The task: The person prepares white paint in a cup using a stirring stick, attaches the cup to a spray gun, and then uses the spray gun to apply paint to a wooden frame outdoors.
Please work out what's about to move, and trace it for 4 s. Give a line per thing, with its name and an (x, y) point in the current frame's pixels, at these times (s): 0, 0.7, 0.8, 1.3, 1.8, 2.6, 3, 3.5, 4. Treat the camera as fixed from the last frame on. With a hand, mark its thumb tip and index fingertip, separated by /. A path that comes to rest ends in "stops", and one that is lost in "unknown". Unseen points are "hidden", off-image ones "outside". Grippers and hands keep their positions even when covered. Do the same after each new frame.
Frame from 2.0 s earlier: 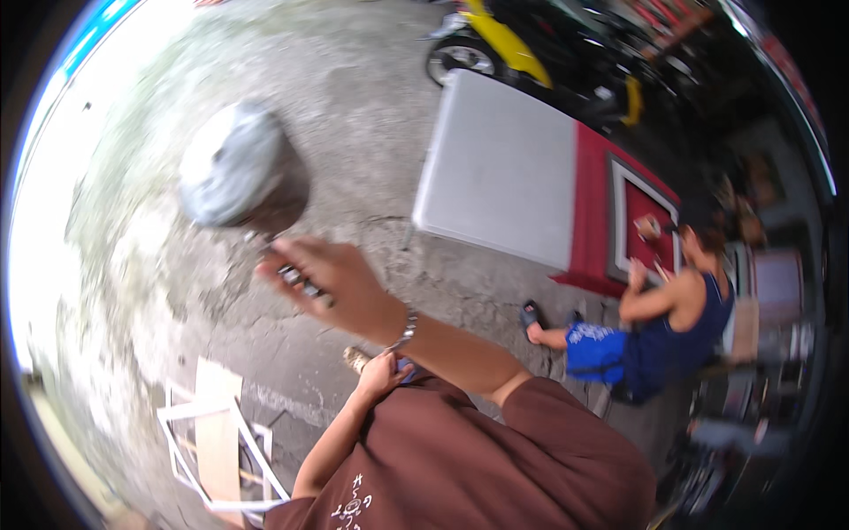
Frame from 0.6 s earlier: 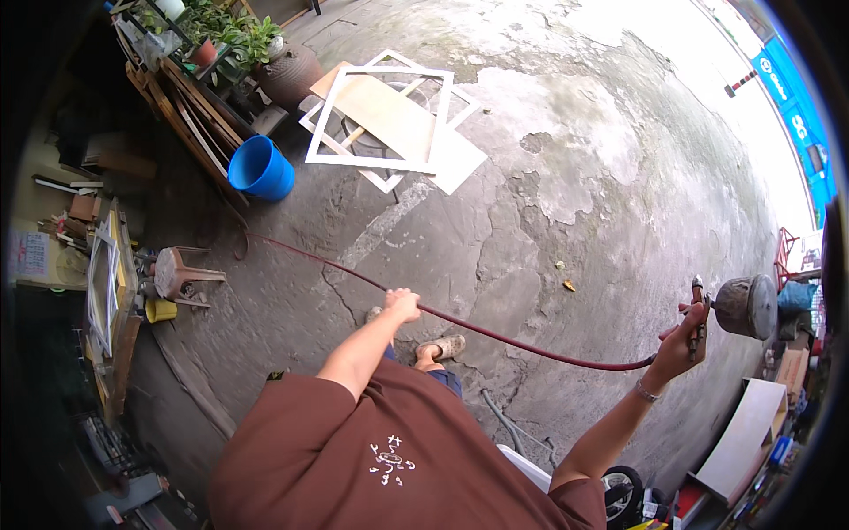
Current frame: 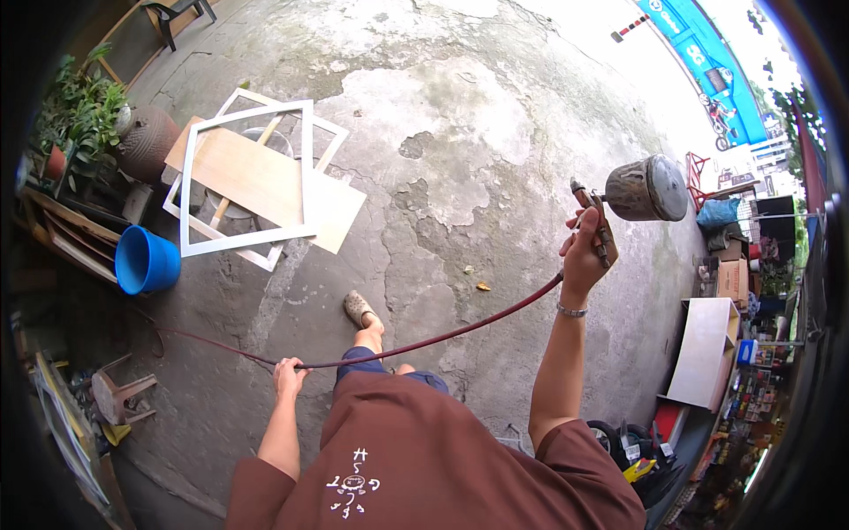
metal spray gun with paint cup: (629, 195) (539, 68) (526, 60) (423, 33) (367, 70) (352, 65) (354, 96) (358, 136) (355, 190)
red air hose: (358, 360) (360, 298) (364, 291) (378, 264) (362, 262) (355, 260) (357, 287) (359, 322) (365, 348)
left hand: (310, 372)/(300, 366) (316, 322)/(303, 322) (321, 318)/(308, 319) (354, 297)/(341, 300) (336, 292)/(323, 292) (336, 288)/(324, 289) (337, 315)/(323, 313) (341, 346)/(328, 346) (344, 368)/(330, 366)
right hand: (590, 210)/(581, 200) (516, 81)/(511, 82) (505, 75)/(501, 79) (416, 54)/(412, 58) (371, 90)/(372, 95) (353, 83)/(357, 87) (359, 116)/(362, 121) (366, 161)/(369, 162) (369, 213)/(370, 210)

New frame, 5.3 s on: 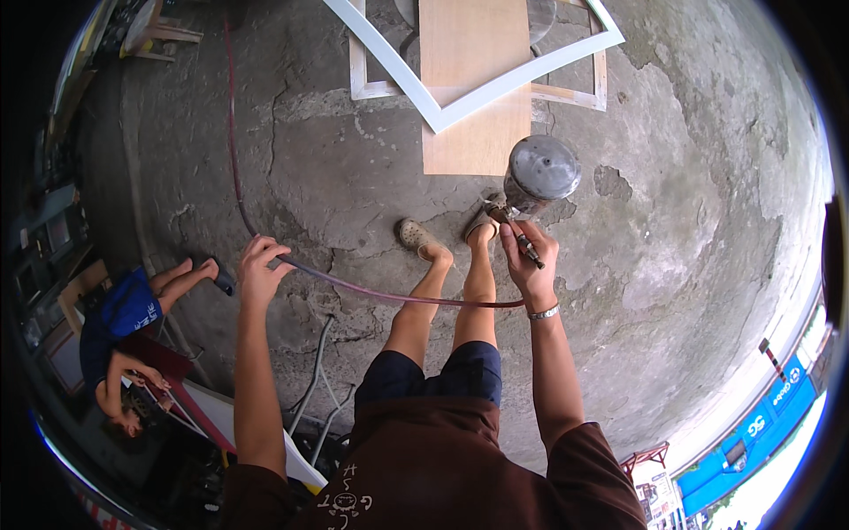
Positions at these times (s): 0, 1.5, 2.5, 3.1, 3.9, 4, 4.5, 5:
metal spray gun with paint cup: (532, 188) (722, 102) (707, 89) (628, 121) (518, 179) (544, 164) (660, 110) (718, 99)
red air hose: (325, 277) (442, 205) (423, 221) (362, 262) (328, 288) (333, 284) (382, 254) (432, 219)
left hand: (290, 265)/(283, 251) (388, 205)/(375, 191) (374, 230)/(355, 220) (319, 268)/(300, 259) (296, 288)/(280, 281) (302, 284)/(286, 277) (339, 259)/(323, 250) (389, 230)/(369, 218)
right hand: (501, 226)/(505, 222) (698, 109)/(691, 109) (685, 98)/(679, 99) (598, 149)/(596, 151) (492, 223)/(497, 219) (515, 206)/(519, 203) (635, 130)/(627, 134) (697, 104)/(689, 103)

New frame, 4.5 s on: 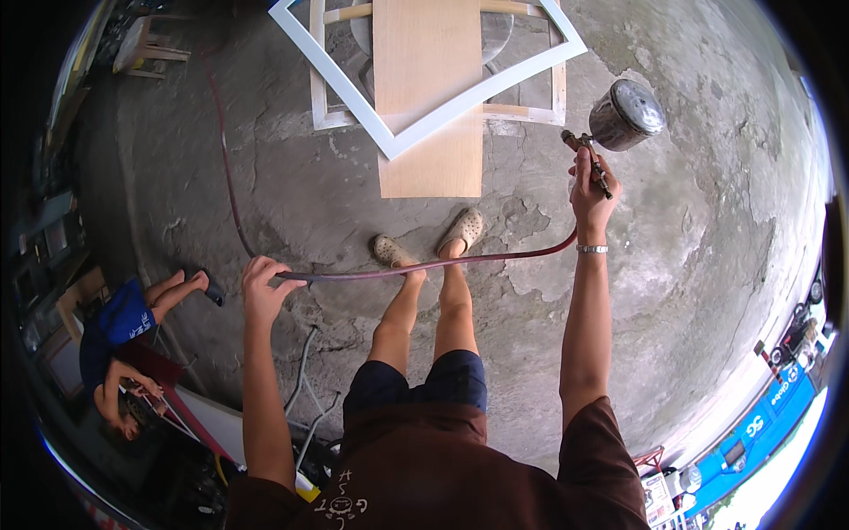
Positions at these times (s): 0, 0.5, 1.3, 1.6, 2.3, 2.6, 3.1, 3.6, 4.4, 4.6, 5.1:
metal spray gun with paint cup: (613, 125) (687, 105) (606, 157) (551, 179) (450, 230) (493, 193) (580, 144) (645, 108) (649, 90) (662, 79) (668, 86)
red air hose: (338, 277) (380, 246) (338, 274) (311, 291) (291, 307) (302, 298) (331, 275) (375, 240) (385, 228) (392, 223) (374, 230)
left hand: (300, 282)/(285, 274) (340, 257)/(321, 247) (294, 279)/(277, 269) (273, 295)/(258, 288) (263, 305)/(249, 298) (270, 299)/(255, 291) (288, 280)/(273, 271) (322, 250)/(306, 238) (336, 233)/(318, 219) (339, 231)/(322, 218) (327, 245)/(309, 234)
right hand: (583, 148)/(577, 151) (661, 112)/(654, 112) (574, 179)/(568, 179) (519, 208)/(517, 209) (429, 269)/(434, 264) (468, 228)/(471, 227) (551, 168)/(550, 167) (620, 120)/(615, 120) (629, 110)/(621, 110) (640, 95)/(636, 96) (641, 96)/(636, 97)

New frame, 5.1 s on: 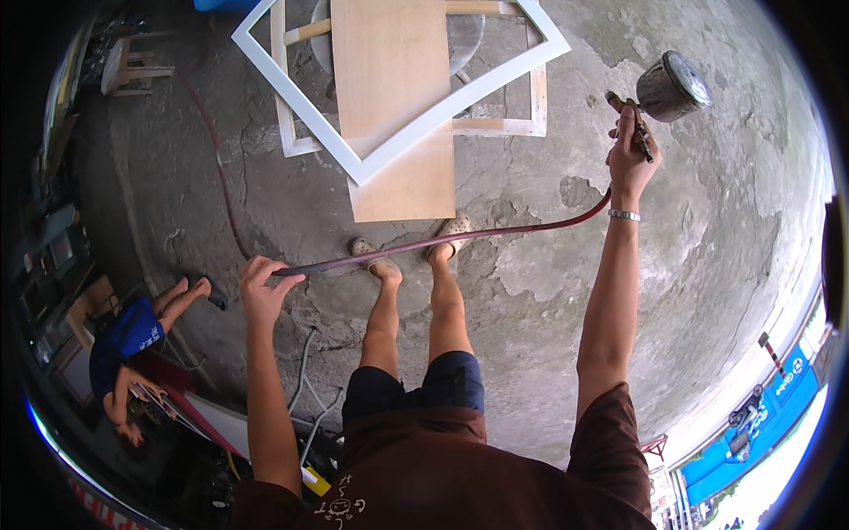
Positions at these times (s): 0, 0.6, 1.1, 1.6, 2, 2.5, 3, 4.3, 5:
metal spray gun with paint cup: (659, 95) (538, 151) (424, 214) (469, 193) (599, 125) (688, 120) (574, 166) (549, 168) (659, 104)
red air hose: (345, 261) (296, 295) (273, 312) (281, 309) (318, 286) (355, 255) (313, 285) (309, 296) (362, 254)
left hand: (301, 278)/(284, 270) (260, 304)/(244, 297) (243, 315)/(229, 309) (252, 312)/(239, 306) (279, 298)/(263, 290) (309, 277)/(293, 269) (276, 292)/(262, 284) (274, 303)/(259, 295) (315, 273)/(300, 263)
right hand: (627, 108)/(622, 107) (501, 183)/(505, 180) (399, 253)/(407, 248) (440, 233)/(445, 229) (562, 149)/(560, 146) (652, 117)/(644, 116) (536, 194)/(533, 190) (517, 197)/(518, 193) (630, 115)/(624, 115)

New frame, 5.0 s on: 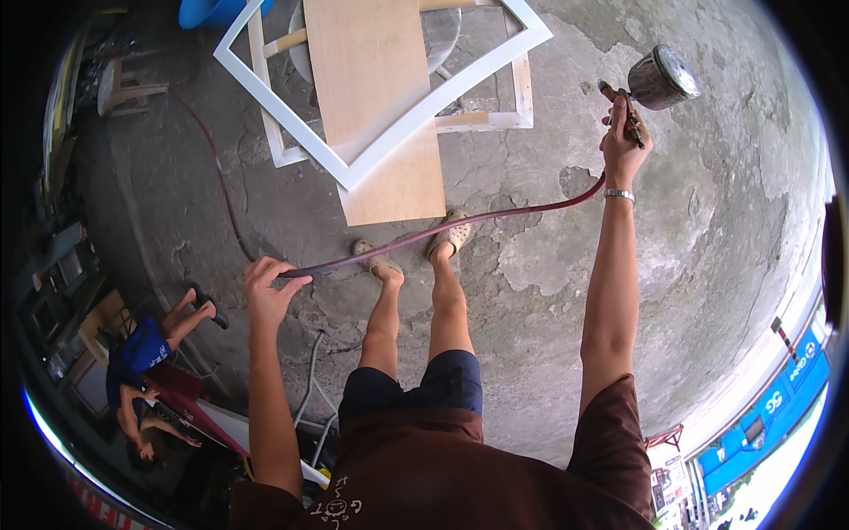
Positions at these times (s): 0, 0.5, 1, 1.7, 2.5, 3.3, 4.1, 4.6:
metal spray gun with paint cup: (650, 85) (696, 129) (477, 284) outside outside outside (264, 8) outside
red air hose: (352, 260) (350, 284) (284, 301) (184, 266) (157, 205) (149, 213) (144, 218) (154, 168)
left hand: (306, 280)/(291, 271) (301, 306)/(288, 299) (259, 312)/(249, 309) (146, 267)/(155, 278) (115, 197)/(123, 215) (109, 205)/(116, 226) (106, 200)/(114, 221) (112, 162)/(117, 185)
right hand: (619, 98)/(613, 100) (650, 148)/(634, 134) (359, 321)/(383, 281) (240, 22)/(285, 26) (283, 7)/(300, 14) (260, 21)/(279, 22) (243, 48)/(256, 47) outside

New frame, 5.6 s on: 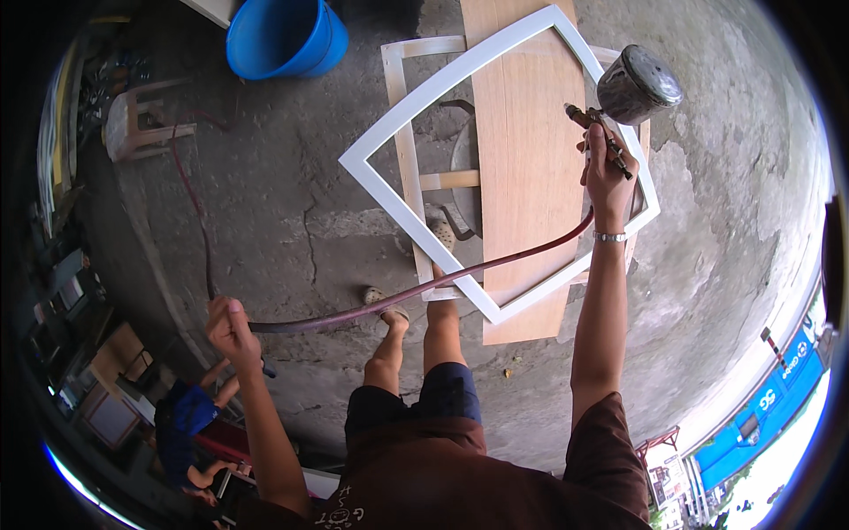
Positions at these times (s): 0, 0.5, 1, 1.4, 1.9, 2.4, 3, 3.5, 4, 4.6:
metal spray gun with paint cup: (625, 95) (676, 94) (570, 147) (501, 189) (494, 180) (443, 215) (575, 115) (668, 89) (641, 232) (507, 447)
red air hose: (318, 322) (329, 306) (292, 346) (278, 368) (279, 371) (273, 375) (293, 348) (319, 317) (306, 290) (251, 227)
left hand: (232, 300)/(243, 322) (246, 298)/(254, 319) (216, 321)/(228, 340) (212, 338)/(225, 355) (216, 343)/(229, 359) (210, 339)/(224, 356) (224, 320)/(235, 340) (254, 299)/(252, 319) (267, 295)/(243, 287) (230, 215)/(226, 196)
right hand: (592, 126)/(588, 123) (640, 104)/(631, 104) (533, 181)/(531, 183) (470, 235)/(470, 230) (459, 225)/(465, 224) (417, 266)/(421, 258) (539, 150)/(540, 150) (631, 98)/(625, 98) (581, 238)/(585, 237) (450, 423)/(461, 417)

